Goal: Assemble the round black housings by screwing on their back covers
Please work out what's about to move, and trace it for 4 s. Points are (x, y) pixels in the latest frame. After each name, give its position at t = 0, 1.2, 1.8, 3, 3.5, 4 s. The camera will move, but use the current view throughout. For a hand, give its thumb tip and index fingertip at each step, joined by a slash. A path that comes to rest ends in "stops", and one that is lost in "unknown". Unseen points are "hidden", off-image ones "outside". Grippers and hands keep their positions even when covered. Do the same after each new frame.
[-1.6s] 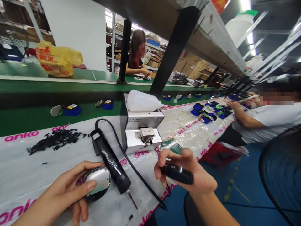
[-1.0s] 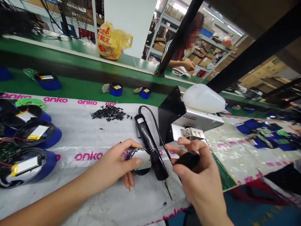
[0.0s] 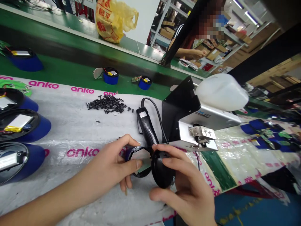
round blue-and-black housing: (138, 161) (131, 161) (132, 162) (145, 159) (157, 156) (157, 155)
round black back cover: (162, 168) (139, 162) (139, 164) (150, 162) (161, 157) (161, 156)
black electric screwdriver: (150, 139) (150, 139) (150, 139) hidden hidden outside
left hand: (146, 159)/(141, 151) (136, 159)/(142, 150) (134, 175)/(143, 153) (163, 158)/(151, 148) (172, 155)/(163, 148) (172, 155)/(165, 147)
right hand: (152, 195)/(165, 162) (138, 184)/(137, 146) (142, 175)/(137, 149) unknown

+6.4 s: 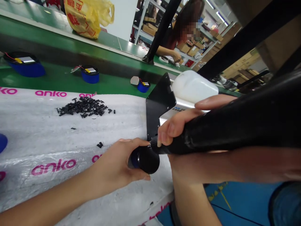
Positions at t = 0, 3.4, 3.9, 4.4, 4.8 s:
black electric screwdriver: (235, 126) (126, 133) stops
white plastic squeeze bottle: (194, 87) (194, 87) (197, 84) (191, 113) (181, 155)

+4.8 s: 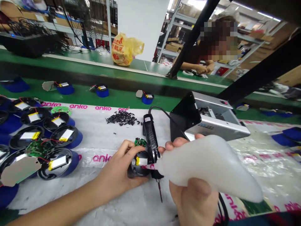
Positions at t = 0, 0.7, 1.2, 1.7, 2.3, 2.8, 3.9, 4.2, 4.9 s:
white plastic squeeze bottle: (209, 166) outside (224, 106) (229, 108) stops
round blue-and-black housing with battery: (140, 163) (140, 163) (139, 162) (143, 165) (146, 160) (146, 156) (142, 158) stops
round grey-backed circuit board: (140, 143) (139, 142) (141, 139) (147, 146) (144, 160) (144, 151) (140, 151) (140, 151) (152, 152)
left hand: (144, 175)/(146, 150) (139, 171)/(144, 151) (137, 169)/(142, 146) (133, 175)/(142, 160) (120, 124)/(123, 127) (138, 138)/(134, 139) (142, 143)/(138, 144) (140, 140)/(137, 143) (146, 162)/(146, 140)

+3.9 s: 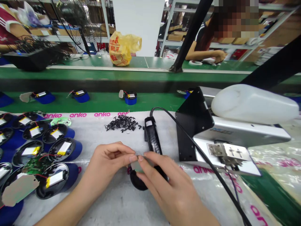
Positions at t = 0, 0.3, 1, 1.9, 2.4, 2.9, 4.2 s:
round grey-backed circuit board: (139, 164) (139, 165) (151, 167) (152, 166) (153, 171) (148, 174) (135, 176)
left hand: (140, 156)/(136, 157) (138, 152)/(135, 155) (144, 182)/(144, 153) (140, 161)/(145, 156) (131, 162)/(145, 162) (141, 199)/(144, 203) (132, 165)/(134, 165)
right hand: (147, 172)/(139, 159) (143, 173)/(138, 158) (152, 173)/(143, 151) (168, 180)/(164, 153) (188, 187)/(180, 185) (139, 211)/(129, 215) (136, 172)/(133, 174)

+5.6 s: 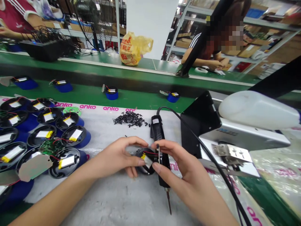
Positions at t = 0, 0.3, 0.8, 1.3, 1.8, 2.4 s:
round grey-backed circuit board: (159, 157) (160, 160) (158, 162) (161, 165) (159, 165) (151, 159)
left hand: (148, 164)/(150, 149) (150, 157)/(152, 147) (149, 156)/(153, 146) (152, 153)/(153, 148) (154, 152)/(154, 152) (146, 153)/(155, 149)
right hand: (156, 162)/(155, 145) (159, 167)/(156, 151) (157, 170)/(155, 155) (158, 173)/(158, 159) (155, 171)/(156, 158) (150, 162)/(147, 155)

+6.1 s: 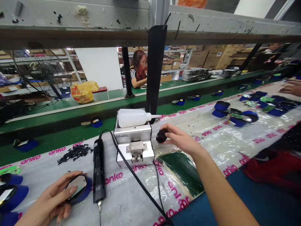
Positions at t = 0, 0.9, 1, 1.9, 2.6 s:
round blue-and-black housing with battery: hidden (74, 192) (72, 194) (65, 195) (64, 198)
round black back cover: (162, 136) (84, 188) (86, 183) (70, 193) (70, 194)
right hand: (162, 131)/(159, 132) (88, 200)/(74, 192) (90, 196)/(76, 183) (77, 202)/(63, 181) (75, 203)/(64, 186)

